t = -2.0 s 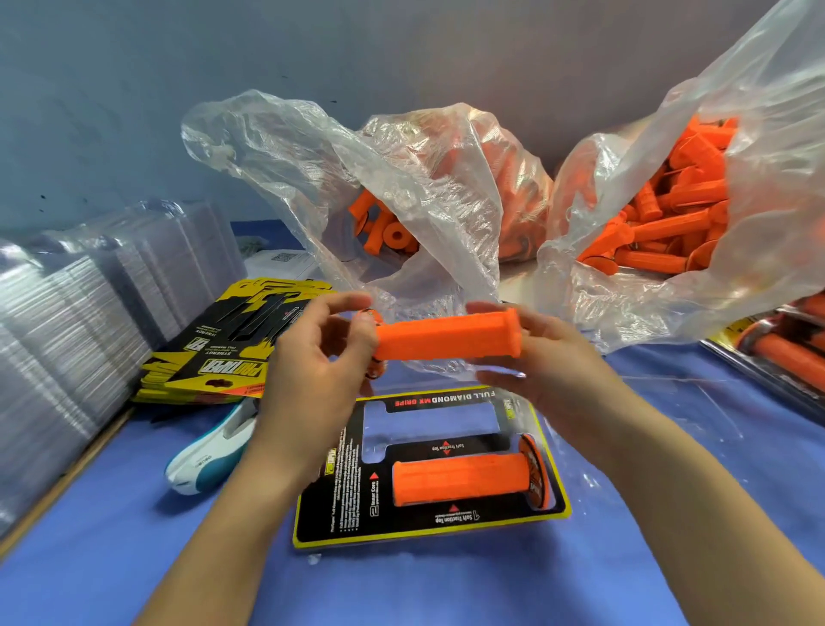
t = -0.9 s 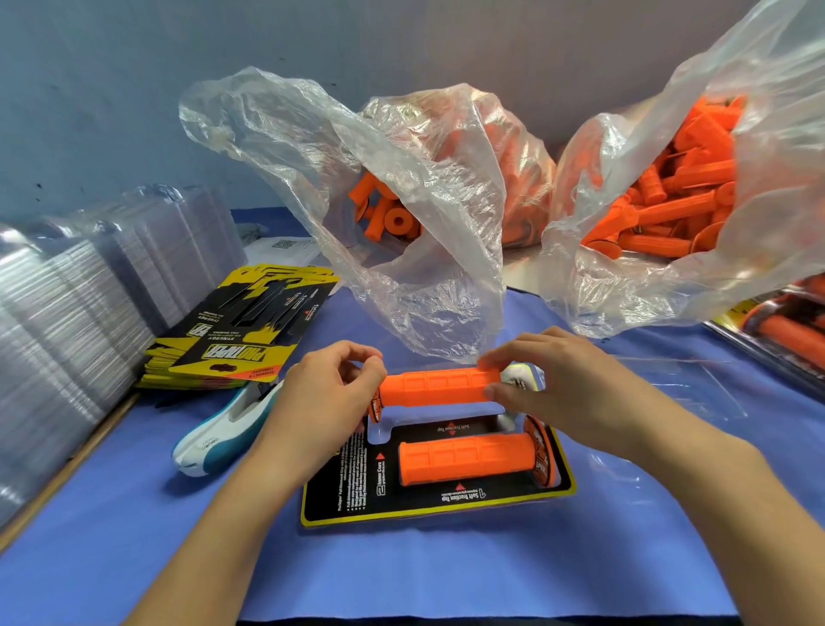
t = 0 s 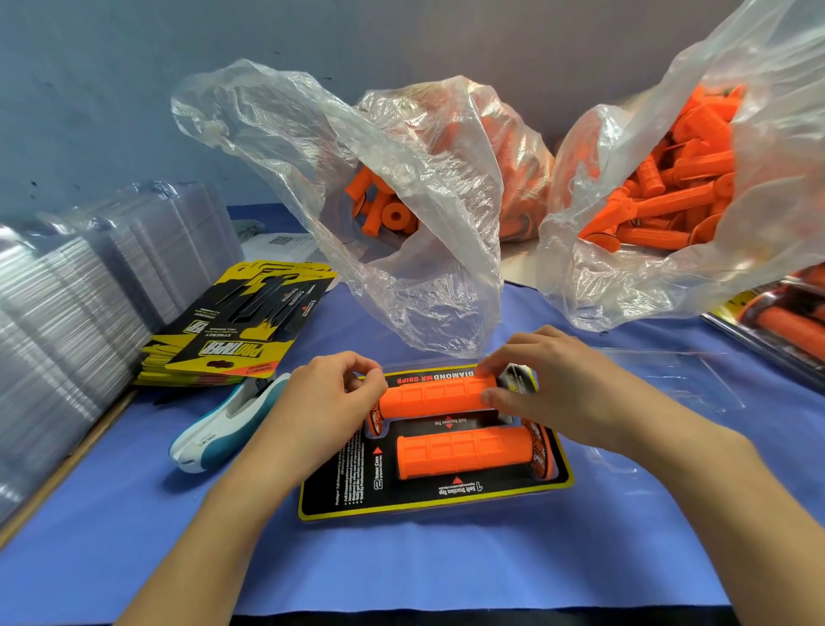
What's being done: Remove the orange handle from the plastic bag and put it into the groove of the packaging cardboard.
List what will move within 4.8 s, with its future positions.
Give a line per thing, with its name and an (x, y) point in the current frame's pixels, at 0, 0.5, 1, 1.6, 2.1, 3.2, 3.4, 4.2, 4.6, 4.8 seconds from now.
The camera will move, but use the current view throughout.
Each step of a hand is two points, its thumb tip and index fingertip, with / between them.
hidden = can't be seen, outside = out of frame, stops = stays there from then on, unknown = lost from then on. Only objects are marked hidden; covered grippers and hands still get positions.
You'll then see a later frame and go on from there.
orange handlebar grip: (468, 450) (468, 450) (468, 450) (468, 450) (468, 450) (485, 442) (486, 443) (486, 445) (486, 442) (481, 439)
clear plastic clamshell box: (548, 428) (548, 428) (548, 428) (548, 428) (548, 428) (562, 418) (563, 417) (560, 414) stops
left hand: (379, 367)/(382, 380) (381, 369)/(381, 387) (384, 350)/(371, 386) (294, 394)/(283, 439) (323, 421)/(303, 444) (335, 460)/(343, 448) (339, 476)/(340, 460) (328, 403)/(332, 421) (325, 404)/(328, 425) (320, 398)/(321, 418)
right hand: (484, 390)/(472, 376) (487, 376)/(476, 375) (511, 353)/(485, 346) (661, 371)/(644, 358) (758, 445)/(776, 456) (457, 495)/(434, 486) (440, 500)/(419, 495) (406, 522)/(391, 512) (405, 523)/(382, 503) (365, 533)/(359, 496)

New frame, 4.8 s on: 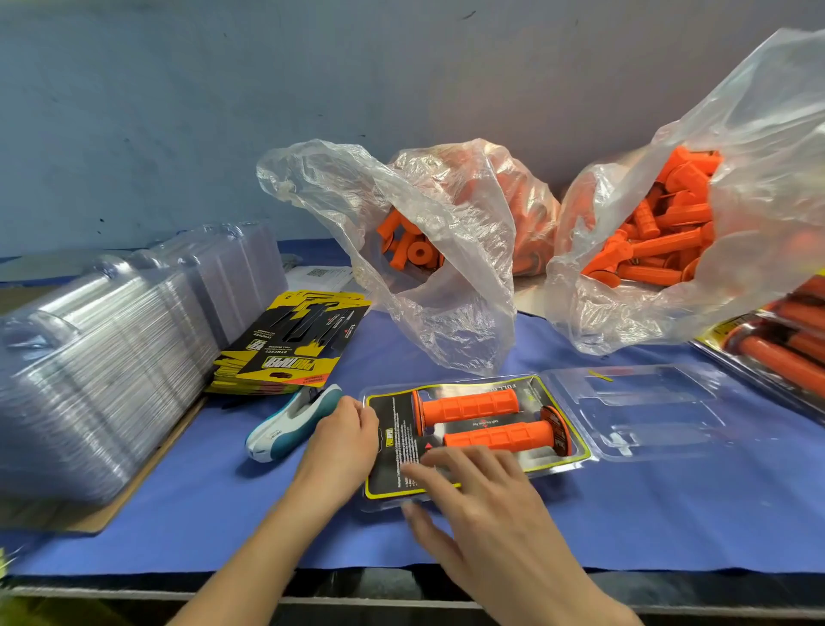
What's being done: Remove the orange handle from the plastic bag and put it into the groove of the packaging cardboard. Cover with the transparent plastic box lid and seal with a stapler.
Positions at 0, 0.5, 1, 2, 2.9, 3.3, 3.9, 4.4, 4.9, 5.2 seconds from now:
orange handlebar grip: (468, 407) (436, 410) (464, 409) (465, 408) (472, 409) stops
orange handlebar grip: (500, 438) (469, 450) (504, 445) (501, 443) (507, 444) (508, 445) (510, 435) (507, 446) stops
black and yellow packaging card: (467, 427) (418, 443) (462, 432) (464, 430) (468, 432) (471, 430) (472, 425) (471, 433) (469, 435) (466, 438)
clear plastic clamshell box: (561, 417) (563, 410) (558, 448) (565, 421) (565, 417) (567, 417) (568, 417) (567, 426) (513, 424) (464, 431)
left hand: (365, 404)/(364, 422) (369, 400)/(360, 414) (369, 401)/(362, 416) (369, 402)/(361, 418) (421, 490)/(421, 483) (395, 513)/(401, 484) (354, 414)/(362, 433) (366, 431)/(378, 447) stops
right hand: (411, 502)/(405, 474) (423, 390)/(419, 378) (483, 347)/(474, 358) (570, 403)/(557, 396) (529, 484)/(507, 477) (512, 482)/(502, 474) (686, 443)/(696, 443) (659, 439)/(663, 431) (591, 436)/(593, 423) (547, 468)/(531, 455)

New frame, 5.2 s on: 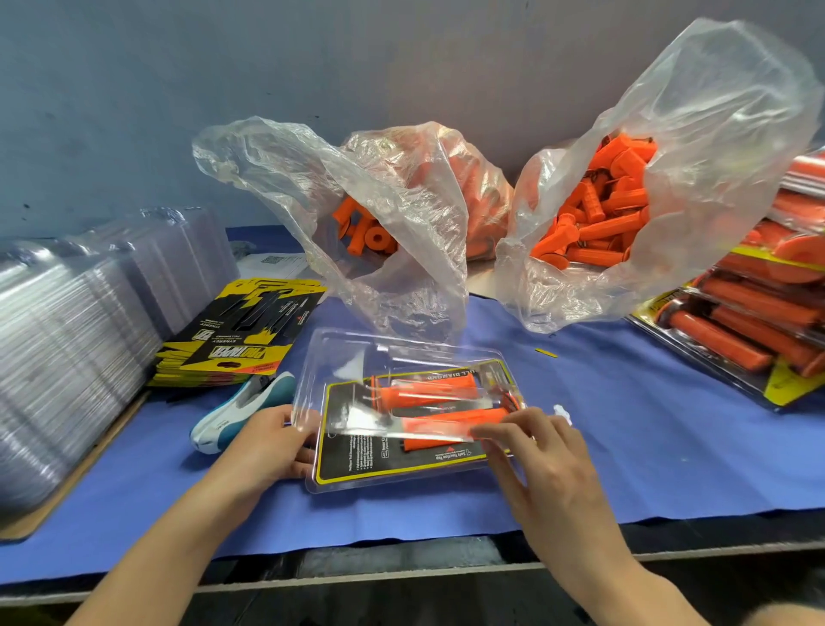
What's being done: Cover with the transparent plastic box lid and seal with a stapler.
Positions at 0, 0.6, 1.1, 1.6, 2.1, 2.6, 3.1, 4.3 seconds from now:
orange handlebar grip: (456, 427) (457, 425) (456, 425) (466, 415) (467, 417) (459, 414) (458, 413) (475, 417)
black and yellow packaging card: (419, 417) (418, 414) (417, 414) (428, 404) (432, 404) (427, 400) (425, 400) (431, 405)
clear plastic clamshell box: (415, 409) (421, 418) (420, 417) (431, 406) (435, 404) (430, 399) (427, 400) (433, 406)
left hand: (322, 420)/(331, 433) (332, 397)/(341, 432) (344, 427)/(336, 422) (393, 412)/(384, 402) (415, 439)/(410, 453) (403, 437)/(398, 448) (404, 440)/(407, 442) (473, 436)/(461, 449)
right hand: (491, 439)/(476, 428) (486, 457)/(477, 445) (480, 465)/(451, 443) (506, 456)/(462, 436) (491, 454)/(470, 444) (547, 412)/(540, 402) (527, 430)/(522, 437) (545, 434)/(540, 438)

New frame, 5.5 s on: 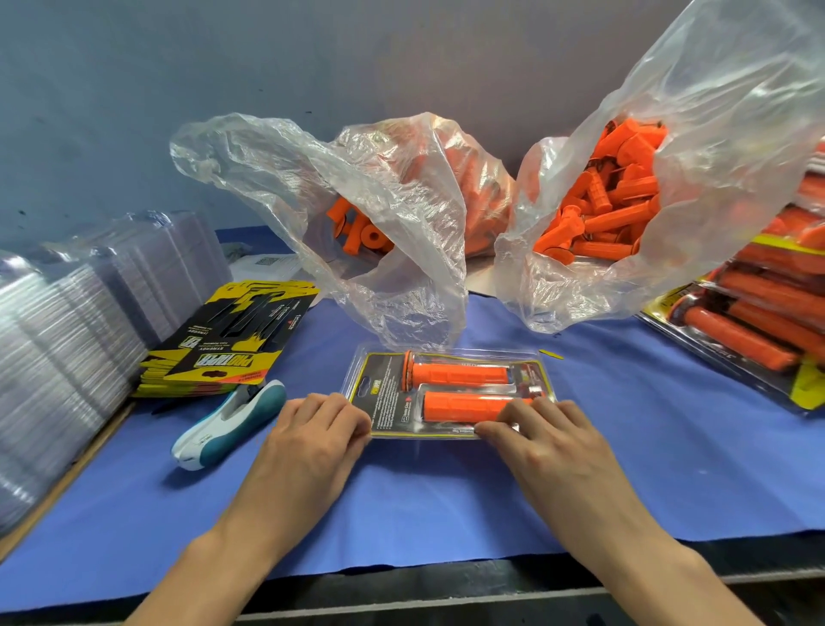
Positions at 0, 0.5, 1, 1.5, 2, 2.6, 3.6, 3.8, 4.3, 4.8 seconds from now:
orange handlebar grip: (474, 408) (467, 405) (464, 408) (456, 403) (459, 400) (456, 407) (458, 408) (458, 406) (444, 404) (445, 404)
clear plastic clamshell box: (447, 391) (436, 389) (437, 389) (430, 384) (434, 381) (431, 388) stops
teal and white stapler: (228, 426) (228, 426) (228, 426) (257, 405) (356, 485) (415, 472) (420, 481) (422, 480) (424, 494) (428, 494)
left hand: (367, 433)/(362, 433) (427, 422)/(432, 428) (288, 384)/(262, 366) (283, 412)/(234, 406) (390, 428)/(395, 494) (441, 410)/(454, 462) (448, 421)/(458, 466) (451, 421)/(459, 465) (451, 421)/(461, 476) (456, 421)/(466, 471)
right hand: (528, 461)/(488, 436) (494, 425)/(491, 430) (484, 432)/(489, 443) (476, 422)/(481, 433) (476, 418)/(482, 430) (484, 436)/(476, 446) (470, 435)/(473, 451) (482, 443)/(471, 448) (463, 443)/(440, 405) (462, 456)/(443, 417)

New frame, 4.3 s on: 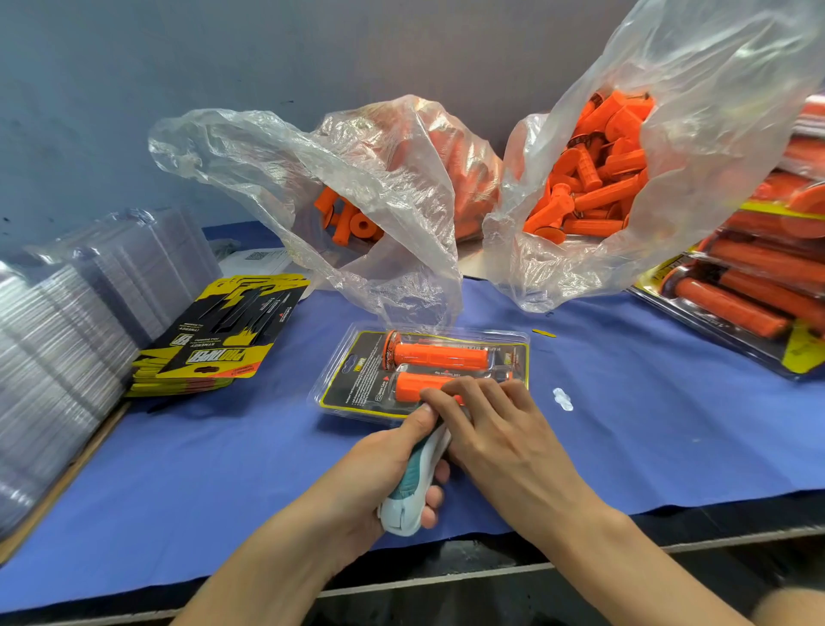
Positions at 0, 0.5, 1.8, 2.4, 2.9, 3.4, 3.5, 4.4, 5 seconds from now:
orange handlebar grip: (438, 356) (438, 356) (474, 344) (415, 357) (415, 372) (431, 381) stops
orange handlebar grip: (436, 386) (438, 387) (520, 357) (441, 329) (432, 339) (443, 348) (442, 350) (430, 345) (426, 349)
black and yellow packaging card: (425, 372) (426, 373) (483, 373) (449, 358) (444, 370) (456, 373) (456, 376) (449, 370) (448, 372)
clear plastic clamshell box: (425, 372) (426, 373) (483, 373) (449, 358) (444, 370) (456, 373) (456, 376) (449, 370) (448, 372)
teal and white stapler: (416, 475) (421, 475) (228, 415) stops
left hand: (442, 402)/(454, 456) (447, 402)/(460, 451) (404, 380)/(409, 376) (442, 397)/(458, 412) (426, 407)/(432, 428) (429, 413)/(436, 421) (413, 406)/(419, 414) (348, 364)/(362, 383) (358, 361)/(363, 383)
right hand: (456, 424)/(432, 388) (456, 437)/(436, 399) (533, 386)/(534, 362) (444, 415)/(445, 406) (489, 455)/(486, 457) (482, 433)/(485, 438) (485, 434)/(489, 443) (493, 428)/(490, 434) (499, 430)/(503, 436)

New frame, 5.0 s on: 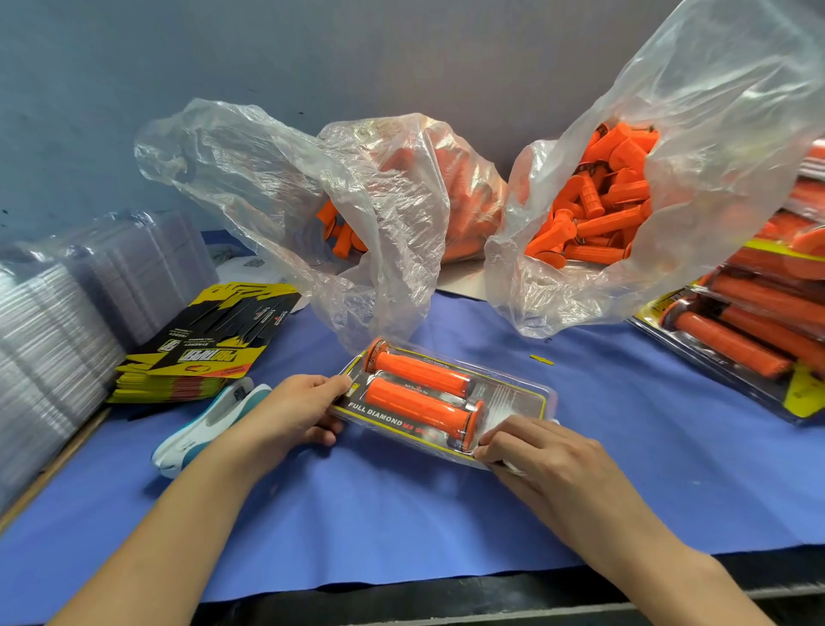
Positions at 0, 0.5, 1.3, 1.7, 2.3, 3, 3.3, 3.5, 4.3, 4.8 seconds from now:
orange handlebar grip: (421, 407) (414, 405) (411, 404) (413, 402) (407, 405) (404, 409) (404, 408) (408, 409) (404, 412) (418, 404)
teal and white stapler: (206, 430) (240, 409) (379, 523) (401, 525) (433, 502) (441, 509) (439, 510) (441, 523) (425, 526) (241, 405)
left hand: (350, 379)/(354, 403) (260, 418)/(212, 409) (428, 465)/(413, 558) (443, 465)/(434, 552) (472, 442)/(468, 526) (482, 452)/(483, 523) (476, 453)/(480, 524) (482, 455)/(481, 518) (472, 462)/(468, 532) (263, 423)/(215, 414)
right hand: (492, 462)/(496, 469) (475, 460)/(485, 466) (480, 467)/(466, 458) (493, 466)/(502, 481) (481, 478)/(484, 487) (483, 489)/(478, 492) (474, 490)/(479, 477) (475, 499)/(454, 437) (482, 501)/(455, 417) (489, 457)/(495, 468)

